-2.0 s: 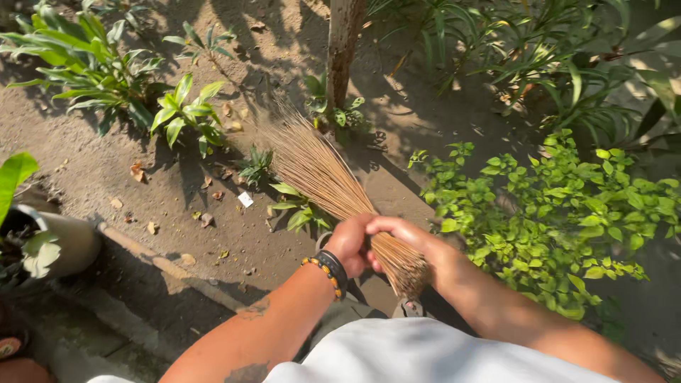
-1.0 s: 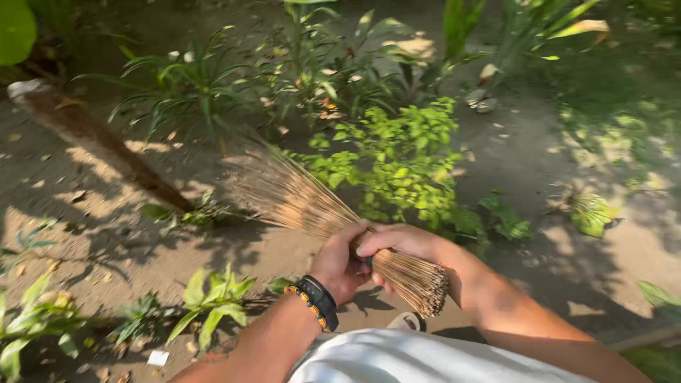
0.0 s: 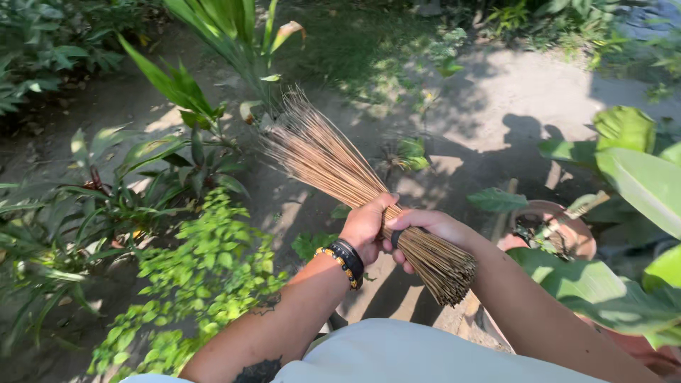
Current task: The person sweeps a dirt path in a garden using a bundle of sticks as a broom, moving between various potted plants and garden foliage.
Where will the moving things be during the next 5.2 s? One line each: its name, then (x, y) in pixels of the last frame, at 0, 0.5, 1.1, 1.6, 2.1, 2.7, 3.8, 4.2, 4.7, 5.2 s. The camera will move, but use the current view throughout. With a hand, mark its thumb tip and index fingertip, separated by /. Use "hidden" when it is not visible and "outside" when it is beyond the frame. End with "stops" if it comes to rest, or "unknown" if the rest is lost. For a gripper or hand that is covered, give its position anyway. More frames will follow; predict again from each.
stick broom: (364, 194) (303, 175) (190, 144) (133, 147) (102, 132) (168, 118) (64, 157) (61, 169) (212, 98) (290, 65)
left hand: (391, 195)/(393, 207) (305, 167)/(307, 172) (197, 145)/(200, 149) (138, 143)/(147, 149) (120, 136)/(129, 139) (181, 122)/(186, 122) (63, 184)/(81, 192) (75, 206)/(95, 210) (148, 110)/(157, 114) (234, 54)/(241, 59)
right hand: (394, 217)/(387, 227) (306, 157)/(308, 170) (163, 117)/(174, 129) (107, 135)/(117, 141) (75, 105)/(89, 117) (144, 104)/(154, 111) (39, 153)/(54, 160) (49, 172)/(65, 180) (218, 80)/(223, 94) (283, 59)/(284, 62)

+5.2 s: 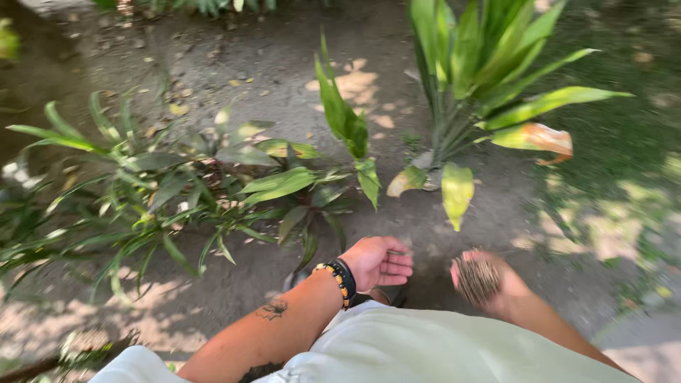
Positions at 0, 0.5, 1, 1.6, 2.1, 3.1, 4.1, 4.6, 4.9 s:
stick broom: (473, 277) (426, 80) (353, 92) (346, 32) outside outside outside outside (65, 15)
left hand: (401, 245)/(406, 252) (378, 162)/(383, 167) (329, 112)/(334, 116) (316, 61)/(325, 61) outside outside outside outside (78, 8)/(85, 11)
right hand: (472, 258)/(469, 260) (445, 64)/(429, 76) (349, 87)/(354, 97) (336, 34)/(341, 40) outside outside outside outside (73, 5)/(81, 13)

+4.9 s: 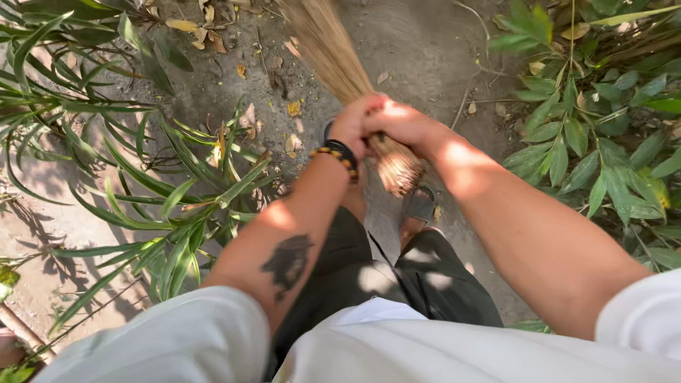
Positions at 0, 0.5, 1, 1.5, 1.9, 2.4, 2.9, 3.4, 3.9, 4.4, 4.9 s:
stick broom: (351, 90) (467, 31) outside outside outside outside outside outside outside (574, 112) outside
left hand: (379, 99)/(381, 104) (492, 58)/(495, 67) outside outside outside outside outside outside outside (576, 165)/(575, 158) (538, 54)/(537, 44)
right hand: (362, 131)/(363, 125) (443, 79)/(439, 82) outside outside outside outside outside outside outside (588, 91)/(598, 87) outside

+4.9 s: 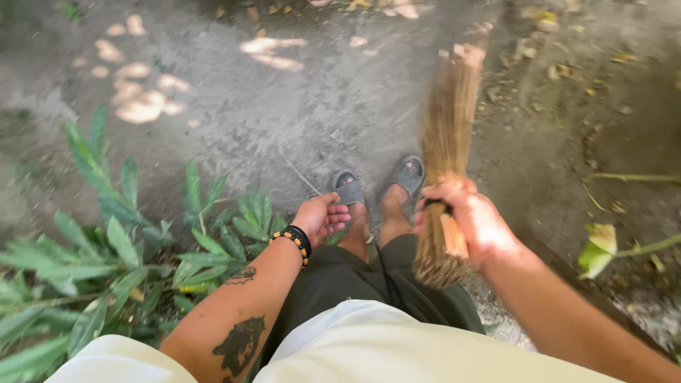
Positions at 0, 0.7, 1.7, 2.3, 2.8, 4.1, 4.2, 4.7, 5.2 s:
stick broom: (447, 160) (341, 88) (491, 29) outside hidden (502, 20) (474, 63) (641, 119) (538, 208)
left hand: (336, 197)/(343, 202) (338, 184)/(342, 188) (370, 76)/(375, 94) outside outside (419, 36)/(419, 49) (420, 52)/(419, 63) (508, 121)/(499, 131) (539, 219)/(532, 224)
right hand: (433, 191)/(429, 197) (317, 100)/(319, 104) (490, 30)/(469, 43) outside unknown

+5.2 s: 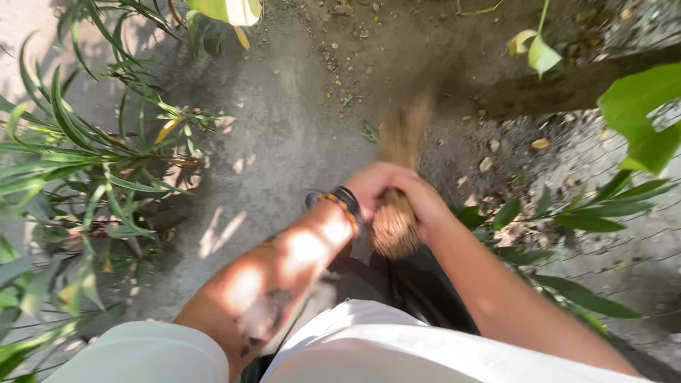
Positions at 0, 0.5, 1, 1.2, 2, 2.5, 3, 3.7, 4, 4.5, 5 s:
stick broom: (398, 170) (410, 98) outside (327, 3) outside (266, 8) (337, 60) outside outside outside (415, 131)
left hand: (410, 173)/(414, 178) (416, 134)/(412, 140) outside (329, 12)/(332, 6) outside (266, 2)/(272, 9) (346, 54)/(343, 56) outside outside (298, 6)/(297, 4) (420, 162)/(416, 148)
right hand: (388, 179)/(381, 178) (401, 152)/(405, 131) (291, 1)/(289, 2) (317, 23)/(330, 2) outside (256, 8)/(259, 7) (342, 83)/(339, 67) outside outside (285, 19)/(284, 19) (399, 176)/(407, 153)

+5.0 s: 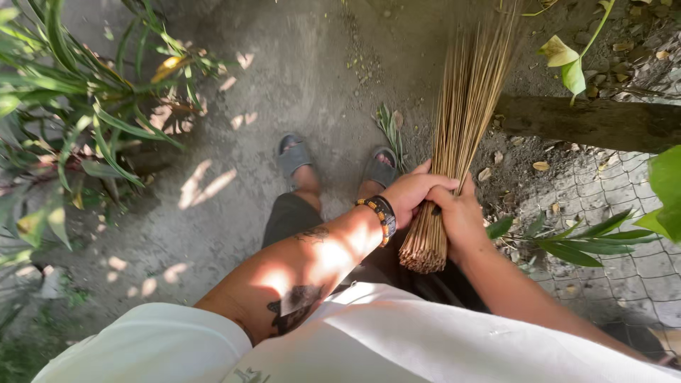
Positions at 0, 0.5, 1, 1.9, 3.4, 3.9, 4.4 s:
stick broom: (455, 144) (330, 148) (177, 200) outside outside outside outside
left hand: (453, 176)/(447, 158) (327, 160)/(340, 162) (136, 202)/(167, 194) outside outside outside outside
right hand: (432, 188)/(442, 164) (316, 173)/(319, 165) (171, 178)/(169, 189) outside outside outside outside

